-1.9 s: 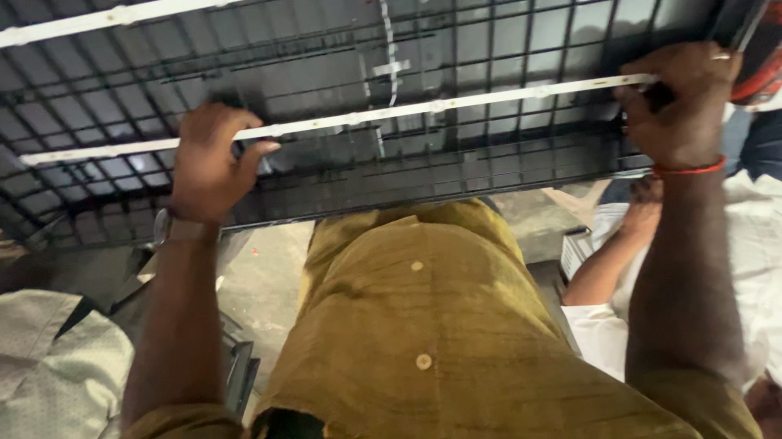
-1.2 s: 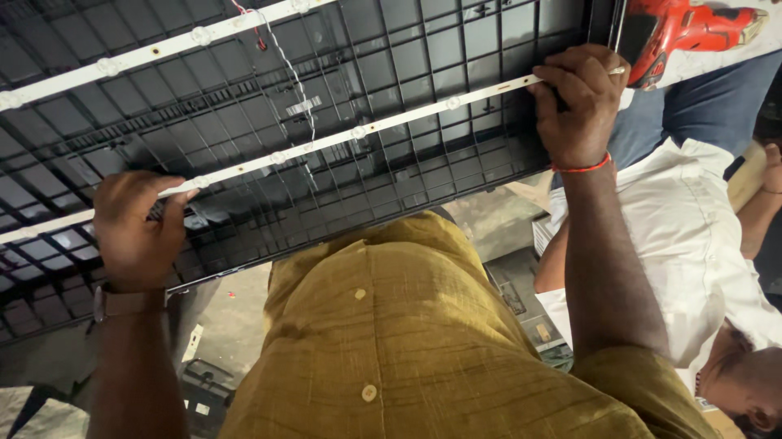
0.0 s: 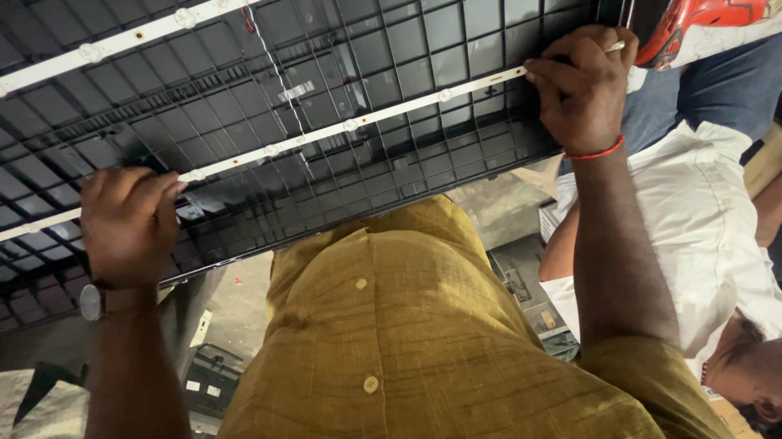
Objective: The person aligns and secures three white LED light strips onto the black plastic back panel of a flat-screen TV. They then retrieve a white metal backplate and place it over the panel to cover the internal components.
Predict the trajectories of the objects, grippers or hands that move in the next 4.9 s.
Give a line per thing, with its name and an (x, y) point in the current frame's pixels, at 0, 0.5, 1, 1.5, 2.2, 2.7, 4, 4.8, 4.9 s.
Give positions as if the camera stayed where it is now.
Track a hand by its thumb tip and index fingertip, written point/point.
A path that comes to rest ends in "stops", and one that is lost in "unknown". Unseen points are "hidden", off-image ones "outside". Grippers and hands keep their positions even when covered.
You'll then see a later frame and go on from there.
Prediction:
white LED light strip: (235, 161) (230, 160) (233, 148) (240, 140) (242, 139) (241, 131) (218, 153) (194, 167) (190, 170)
left hand: (179, 185)/(172, 182) (179, 184)/(167, 183) (173, 176)/(169, 177) (173, 172)/(174, 169) (177, 167)/(175, 166) (180, 163)/(172, 163) (155, 186)/(157, 173) (102, 213)/(98, 195) (97, 216)/(86, 201)
right hand: (539, 80)/(530, 73) (540, 73)/(522, 68) (547, 62)/(528, 58) (543, 54)/(529, 53) (545, 51)/(536, 50) (544, 45)/(535, 42) (541, 56)/(529, 59) (494, 77)/(486, 74) (490, 80)/(480, 78)

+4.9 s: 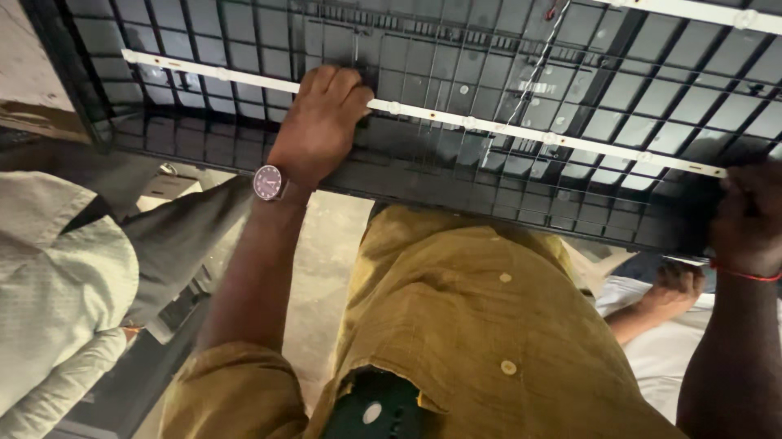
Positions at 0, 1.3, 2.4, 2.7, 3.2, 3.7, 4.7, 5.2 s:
white LED light strip: (433, 115) (430, 95) (431, 74) (433, 73) (435, 69) (432, 76) (438, 46) (449, 43)
left hand: (362, 112)/(368, 96) (355, 91)/(354, 81) (351, 66)/(356, 58) (354, 63)/(357, 60) (354, 57)/(356, 56) (363, 72)/(362, 63) (367, 39)/(365, 31) (364, 40)/(373, 38)
right hand: (731, 185)/(726, 178) (759, 168)/(752, 157) (766, 150)/(761, 134) (758, 151)/(751, 140) (757, 149)/(752, 135) (743, 159)/(741, 146) (779, 130)/(773, 113) (776, 116)/(773, 104)

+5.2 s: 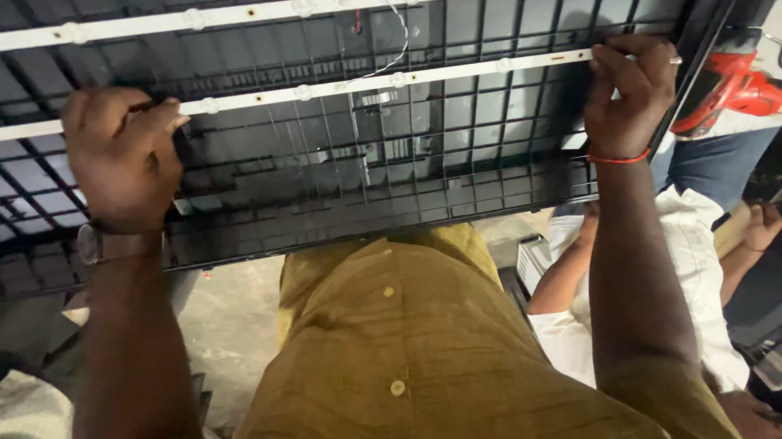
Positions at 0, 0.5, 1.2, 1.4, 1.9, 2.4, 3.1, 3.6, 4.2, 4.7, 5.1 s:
white LED light strip: (259, 99) (245, 109) (246, 85) (243, 107) (267, 150) (268, 153) (274, 151) (295, 146) (308, 151) (320, 140) (335, 133)
left hand: (168, 123)/(174, 120) (167, 114)/(168, 109) (152, 80)/(158, 69) (157, 96)/(164, 88) (220, 146)/(219, 140) (234, 158)/(230, 151) (254, 165)/(256, 158) (243, 199)/(240, 177) (180, 223)/(188, 220) (166, 225)/(178, 214) (152, 244)/(119, 217)
right hand: (606, 66)/(597, 57) (618, 46)/(613, 35) (626, 20)/(626, 6) (632, 38)/(631, 27) (611, 93)/(609, 83) (609, 111)/(608, 104) (633, 114)/(623, 112) (640, 140)/(633, 135) (618, 159)/(609, 153) (609, 161)/(603, 147) (460, 187)/(458, 170)

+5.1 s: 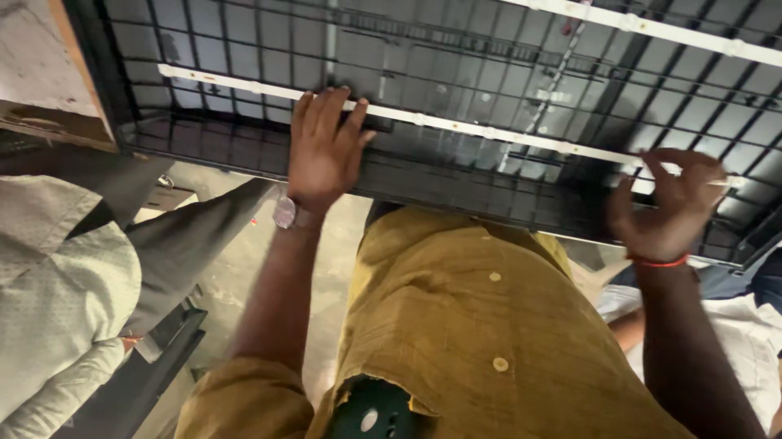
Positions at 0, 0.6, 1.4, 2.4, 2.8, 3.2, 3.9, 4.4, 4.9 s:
white LED light strip: (455, 126) (397, 107) (395, 101) (375, 110) (398, 128) stops
white LED light strip: (574, 10) (574, 10) (574, 10) (574, 10) (574, 10) outside stops
left hand: (369, 134)/(364, 101) (233, 118)/(203, 63) (141, 105)/(114, 46) (47, 68)/(3, 11) outside outside outside outside outside
right hand: (630, 182)/(639, 165) (423, 130)/(418, 112) (388, 123)/(379, 114) (325, 97)/(324, 94) (576, 21)/outside outside outside outside outside

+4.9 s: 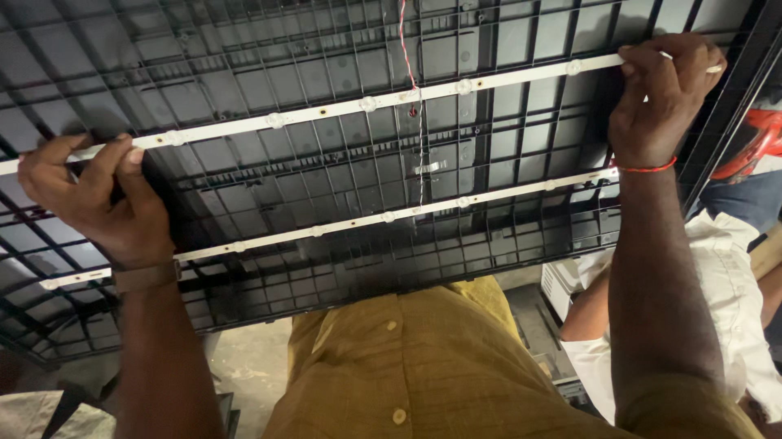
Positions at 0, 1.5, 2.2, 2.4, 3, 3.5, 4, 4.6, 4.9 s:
white LED light strip: (354, 223) (354, 223) (352, 226) (355, 227) (358, 229) (356, 241) (398, 233) (403, 199) (393, 197)
white LED light strip: (323, 112) (320, 106) (328, 114) (328, 114) (328, 114) (328, 114) (343, 113) (342, 121) (339, 128)
left hand: (133, 168)/(132, 156) (170, 171)/(146, 138) (258, 275)/(240, 246) (263, 277)/(257, 262) (251, 269)/(250, 264) (294, 247)/(272, 234) (410, 127)/(399, 109) (404, 124)/(399, 125) (401, 134)/(397, 129)
right hand: (635, 72)/(627, 68) (633, 88)/(633, 50) (616, 191)/(623, 178) (602, 202)/(601, 193) (600, 206)/(591, 195) (564, 199)/(570, 187) (435, 191)/(449, 194) (464, 176)/(474, 184) (459, 180)/(471, 177)

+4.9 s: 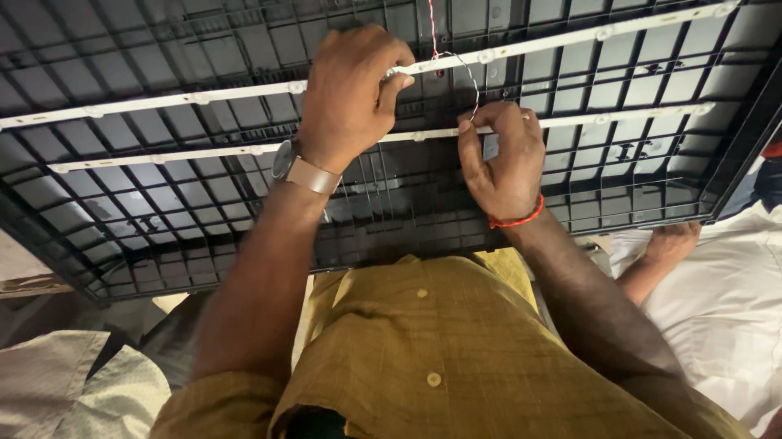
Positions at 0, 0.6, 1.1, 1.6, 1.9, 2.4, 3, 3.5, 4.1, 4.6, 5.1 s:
white LED light strip: (397, 137) (381, 153) (401, 161) (423, 150) (412, 112) outside outside outside outside (449, 26) (437, 150)
white LED light strip: (354, 77) (341, 79) (317, 87) (334, 80) (319, 98) (315, 102) (327, 78) (331, 84) (344, 97) (336, 122) (301, 155)
left hand: (408, 75)/(403, 67) (392, 86)/(389, 66) (369, 124)/(341, 71) (352, 182)/(325, 144) (331, 103)/(332, 87) (355, 117)/(329, 93) (360, 82)/(350, 79) (369, 84)/(352, 86) (384, 101)/(365, 100) (375, 114)/(356, 118) (336, 152)/(314, 158)
right hand: (465, 125)/(476, 122) (450, 159)/(443, 145) (493, 156)/(490, 141) (522, 137)/(527, 110) (526, 105)/(538, 78) outside outside (639, 28)/(599, 21) outside/(674, 74) (682, 214)/(645, 179) (457, 223)/(480, 190)

